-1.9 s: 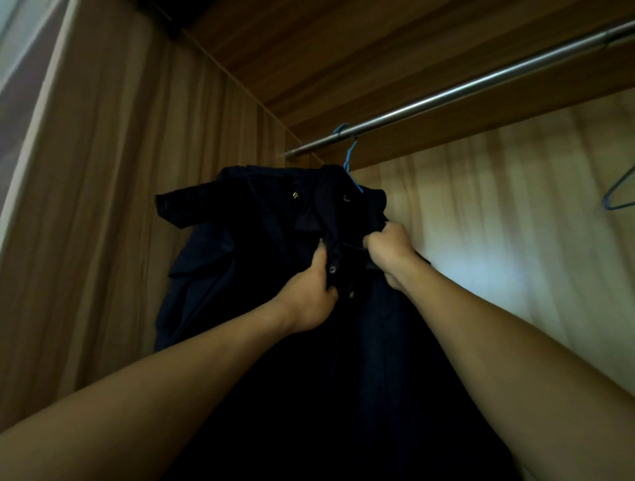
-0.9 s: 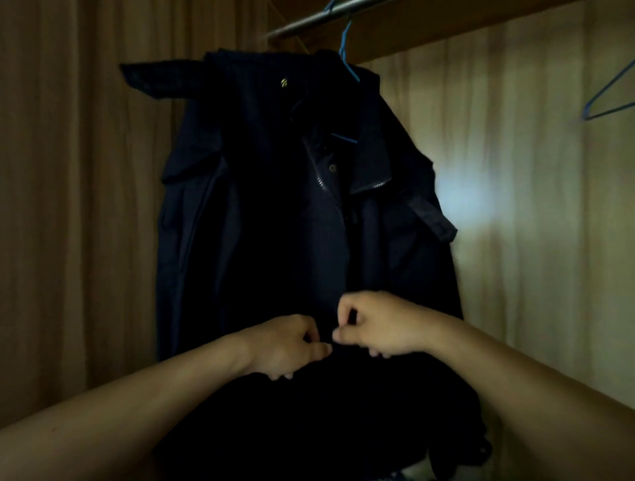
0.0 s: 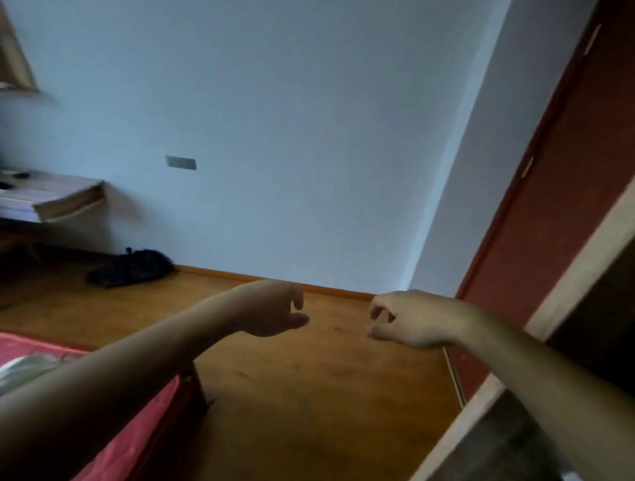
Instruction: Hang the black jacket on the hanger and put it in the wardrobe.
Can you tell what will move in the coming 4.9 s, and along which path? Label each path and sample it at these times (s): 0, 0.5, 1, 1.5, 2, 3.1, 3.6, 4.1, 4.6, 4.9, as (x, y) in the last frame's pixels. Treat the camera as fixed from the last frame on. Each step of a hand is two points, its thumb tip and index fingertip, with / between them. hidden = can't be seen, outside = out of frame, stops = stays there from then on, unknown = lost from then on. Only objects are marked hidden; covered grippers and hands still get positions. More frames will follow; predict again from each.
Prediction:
left hand: (310, 319)/(304, 306) (74, 309)/(66, 304) (114, 272)/(103, 275) (141, 226)/(129, 230) (88, 202)/(79, 205) (1, 193)/outside outside outside outside outside
right hand: (361, 327)/(368, 317) (137, 276)/(146, 268) (162, 239)/(161, 237) (172, 201)/(168, 201) (117, 185)/(113, 187) (15, 188)/(12, 192) outside outside outside outside

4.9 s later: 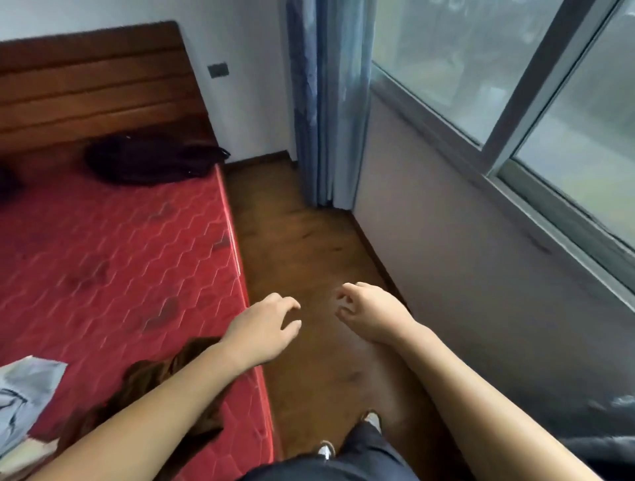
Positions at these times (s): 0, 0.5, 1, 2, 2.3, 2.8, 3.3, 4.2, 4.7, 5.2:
maroon jacket with black printed lining: (154, 161) (154, 161) (154, 161) (154, 161) (154, 161) (154, 161) (161, 159) (170, 167) (171, 181) (176, 182)
left hand: (300, 319)/(299, 305) (306, 196)/(301, 192) (267, 137)/(262, 137) (175, 71)/(168, 75) (151, 72)/(144, 75) (129, 89)/(120, 92) (129, 135)/(119, 137) (135, 153)/(120, 157) (137, 166)/(134, 170) (151, 170)/(148, 173)
right hand: (338, 307)/(338, 298) (336, 190)/(332, 186) (289, 126)/(286, 126) (185, 58)/(183, 61) (160, 57)/(157, 61) (129, 79)/(127, 83) (124, 132)/(115, 133) (140, 133)/(138, 134) (144, 145)/(136, 147) (150, 150)/(137, 152)

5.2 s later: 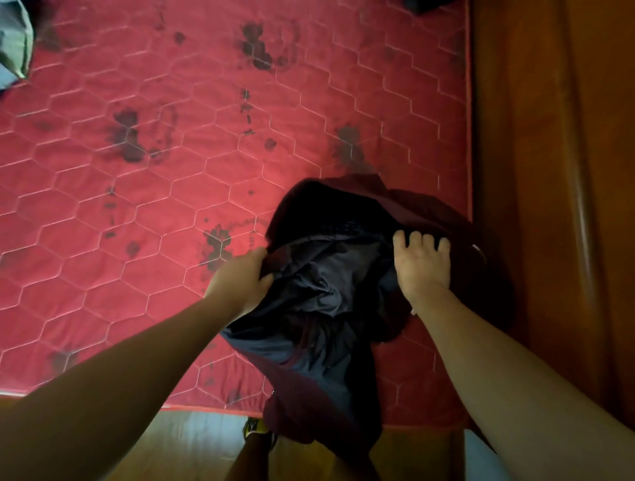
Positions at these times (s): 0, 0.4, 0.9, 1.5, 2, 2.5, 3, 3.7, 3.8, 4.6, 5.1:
maroon jacket with black printed lining: (337, 298) (337, 305) (319, 322) hidden hidden hidden hidden hidden hidden hidden hidden
left hand: (268, 274)/(263, 265) (280, 285)/(270, 276) (222, 290)/(221, 278) unknown
right hand: (409, 269)/(406, 235) (407, 276)/(405, 236) (419, 255)/(411, 246) unknown

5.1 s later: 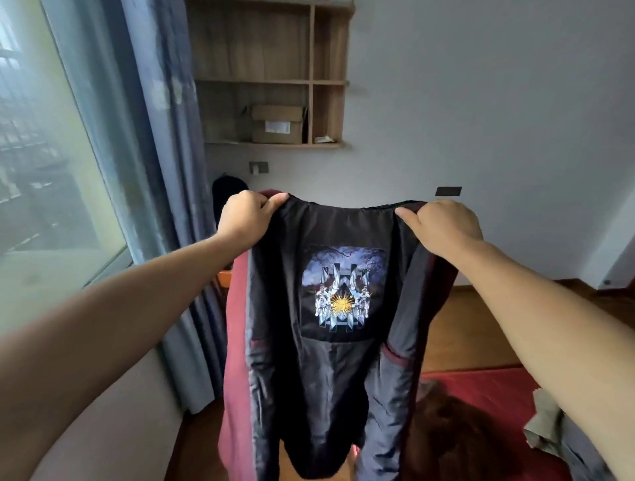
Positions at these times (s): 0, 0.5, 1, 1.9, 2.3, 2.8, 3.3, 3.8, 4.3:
maroon jacket with black printed lining: (332, 342) (344, 256) (353, 223) (447, 211) (490, 209) (526, 200) (607, 193) outside outside
left hand: (284, 193)/(263, 222) (318, 166)/(302, 183) (354, 154)/(337, 164) (467, 150)/(449, 159) (514, 162)/(496, 169) (555, 156)/(535, 164) (629, 143)/(605, 152) outside outside
right hand: (399, 208)/(431, 230) (398, 173)/(422, 188) (412, 168)/(430, 184) (515, 166)/(530, 180) (561, 173)/(576, 188) (599, 166)/(609, 179) outside outside outside

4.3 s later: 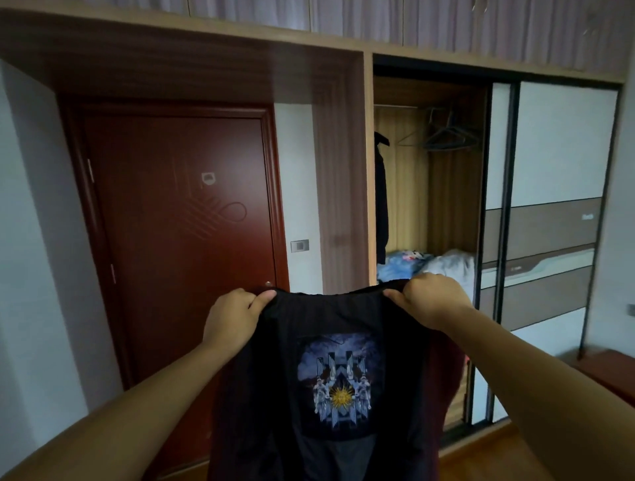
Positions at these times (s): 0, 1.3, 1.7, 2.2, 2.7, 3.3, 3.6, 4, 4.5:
maroon jacket with black printed lining: (335, 407) (442, 273) (455, 247) (436, 222) (421, 203) (417, 216) (414, 249) stops
left hand: (272, 290)/(245, 322) (429, 214)/(418, 227) (431, 196)/(423, 208) (402, 174)/(398, 185) (390, 157)/(388, 168) (383, 186)/(383, 194) (382, 231)/(383, 238) (388, 217)/(389, 219) (416, 160)/(412, 155)
right hand: (386, 290)/(413, 301) (479, 222)/(496, 231) (477, 204)/(489, 212) (445, 181)/(450, 184) (430, 167)/(430, 166) (423, 190)/(417, 188) (427, 236)/(427, 239) (421, 215)/(420, 217) (446, 146)/(450, 145)

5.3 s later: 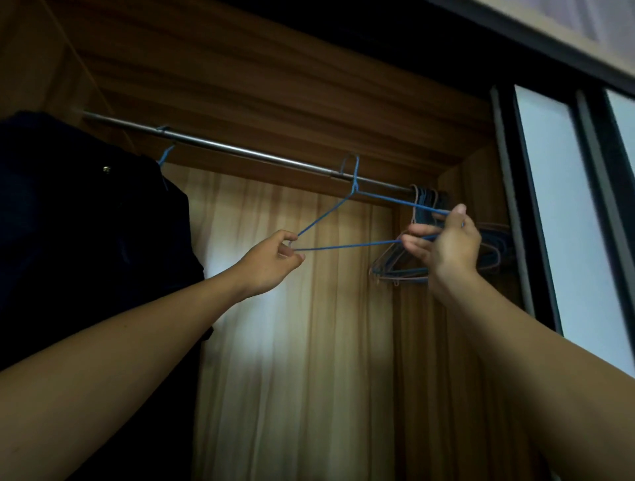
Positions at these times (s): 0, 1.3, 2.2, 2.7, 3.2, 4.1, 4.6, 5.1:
maroon jacket with black printed lining: hidden outside outside outside outside (239, 456) (307, 359) (365, 296)
blue wire hanger: (359, 218) outside outside outside (302, 438) (350, 348) (364, 273) (378, 203)
left hand: (305, 252)/(299, 239) outside outside (242, 475)/outside (259, 411)/(243, 396) (295, 354)/(270, 355) (324, 282)/(313, 276) (349, 220)/(340, 209)
right hand: (461, 210)/(437, 213) outside outside (282, 475)/(312, 478) (287, 404)/(317, 400) (337, 351)/(353, 345) (357, 262)/(372, 256) (384, 197)/(395, 191)

